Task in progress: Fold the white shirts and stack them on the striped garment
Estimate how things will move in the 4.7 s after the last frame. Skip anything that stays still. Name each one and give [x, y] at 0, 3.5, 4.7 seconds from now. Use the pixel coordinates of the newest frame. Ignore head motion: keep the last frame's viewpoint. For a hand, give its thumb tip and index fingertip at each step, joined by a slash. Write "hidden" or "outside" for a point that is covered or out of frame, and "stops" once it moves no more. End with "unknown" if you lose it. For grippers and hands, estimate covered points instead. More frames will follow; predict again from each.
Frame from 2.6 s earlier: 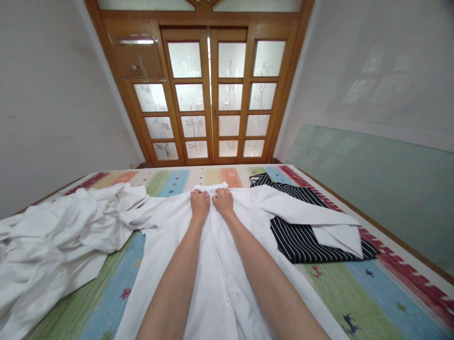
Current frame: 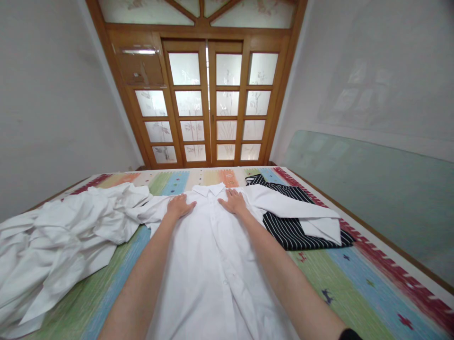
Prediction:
left hand: [195, 203]/[186, 200] [124, 187]/[105, 182] [80, 161]/[80, 154]

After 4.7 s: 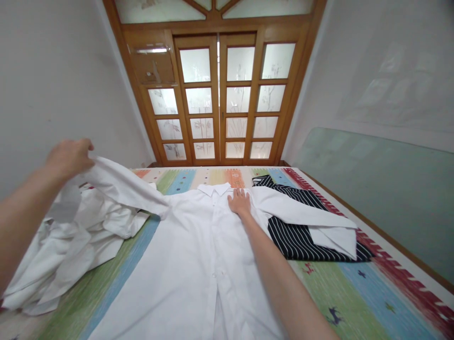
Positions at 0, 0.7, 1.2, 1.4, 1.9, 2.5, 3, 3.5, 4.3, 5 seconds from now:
white collared button-up shirt: [214, 246] [215, 247] [215, 246] [216, 245] [215, 245] [214, 245] [213, 254] [214, 259] [212, 270] [212, 276]
left hand: [92, 159]/[93, 152] [178, 203]/[174, 210] [176, 199]/[176, 199] [173, 198]/[172, 199] [177, 189]/[178, 188] [171, 210]/[172, 206] [159, 226]/[158, 229] [150, 266]/[142, 284] outside/[185, 311] outside
right hand: [229, 196]/[235, 189] [229, 196]/[235, 190] [230, 196]/[235, 189] [229, 196]/[235, 190] [229, 196]/[235, 190] [230, 197]/[234, 190] [241, 254]/[235, 235] [298, 331]/[280, 293] outside outside/[239, 328]

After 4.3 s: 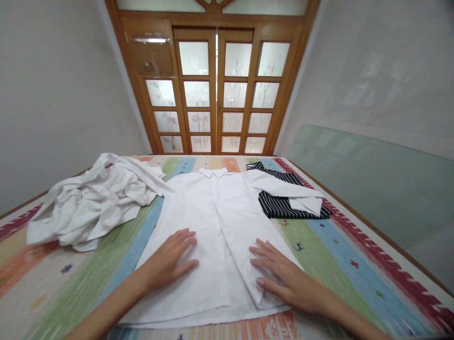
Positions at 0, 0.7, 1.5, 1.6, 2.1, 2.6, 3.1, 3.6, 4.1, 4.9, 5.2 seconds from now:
left hand: [194, 262]/[197, 245] [223, 297]/[225, 302] [222, 306]/[223, 317] [225, 306]/[223, 315] [157, 254]/[156, 251] [142, 260]/[138, 261] [138, 270]/[133, 263] [200, 217]/[196, 211] [216, 200]/[216, 194] stops
right hand: [262, 284]/[250, 265] [242, 281]/[235, 251] [234, 262]/[232, 241] [235, 257]/[232, 239] [236, 303]/[221, 296] [238, 283]/[222, 268] [247, 307]/[228, 278] [247, 309]/[227, 280] [241, 256]/[231, 245] [224, 182]/[226, 176] [223, 180]/[225, 175]

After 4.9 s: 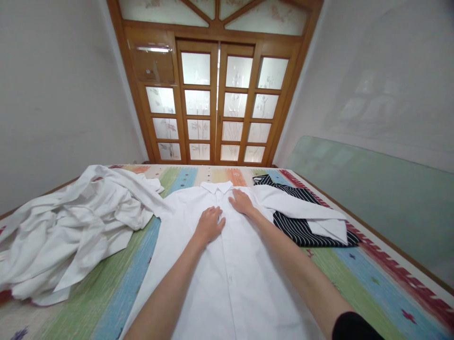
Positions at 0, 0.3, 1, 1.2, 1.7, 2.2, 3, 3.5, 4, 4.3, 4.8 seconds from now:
left hand: [223, 219]/[223, 213] [223, 219]/[224, 213] [223, 219]/[224, 213] [221, 218]/[223, 212] [208, 219]/[219, 209] [197, 212]/[204, 210] [199, 209]/[200, 203] [215, 203]/[216, 200] [211, 205]/[218, 201] [210, 206]/[219, 200] [219, 202]/[220, 202]
right hand: [230, 198]/[232, 191] [229, 196]/[231, 190] [229, 196]/[236, 190] [229, 200]/[235, 193] [216, 204]/[218, 202] [220, 201]/[220, 200] [220, 201]/[221, 200] [225, 201]/[219, 200] [217, 202]/[220, 202] [219, 201]/[221, 202] [224, 200]/[221, 198]

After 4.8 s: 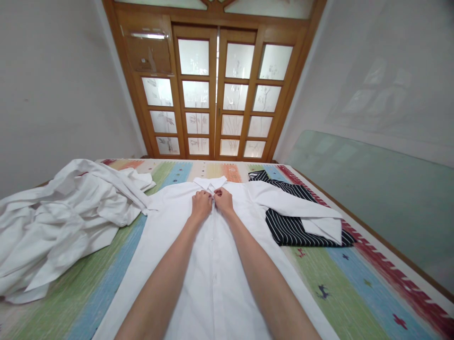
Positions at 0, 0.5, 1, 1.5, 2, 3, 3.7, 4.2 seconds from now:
left hand: [211, 198]/[212, 198] [209, 197]/[211, 197] [212, 194]/[211, 199] [208, 197]/[210, 200] [208, 196]/[210, 199] [199, 196]/[200, 193] [201, 198]/[204, 199] [200, 198]/[205, 197]
right hand: [216, 196]/[213, 194] [216, 196]/[213, 194] [214, 196]/[212, 195] [212, 198]/[211, 195] [211, 197]/[209, 196] [211, 198]/[209, 198] [207, 198]/[205, 191] [208, 197]/[207, 189]

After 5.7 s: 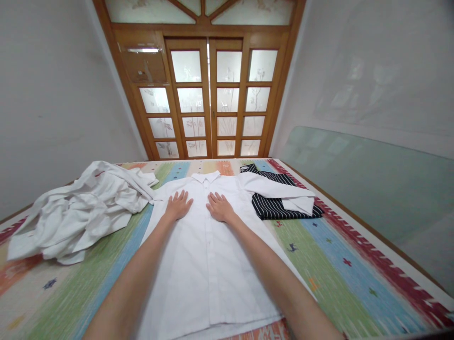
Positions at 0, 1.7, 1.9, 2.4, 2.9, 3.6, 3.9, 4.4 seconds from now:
left hand: [191, 200]/[188, 193] [197, 217]/[200, 217] [200, 204]/[203, 203] [202, 202]/[206, 203] stops

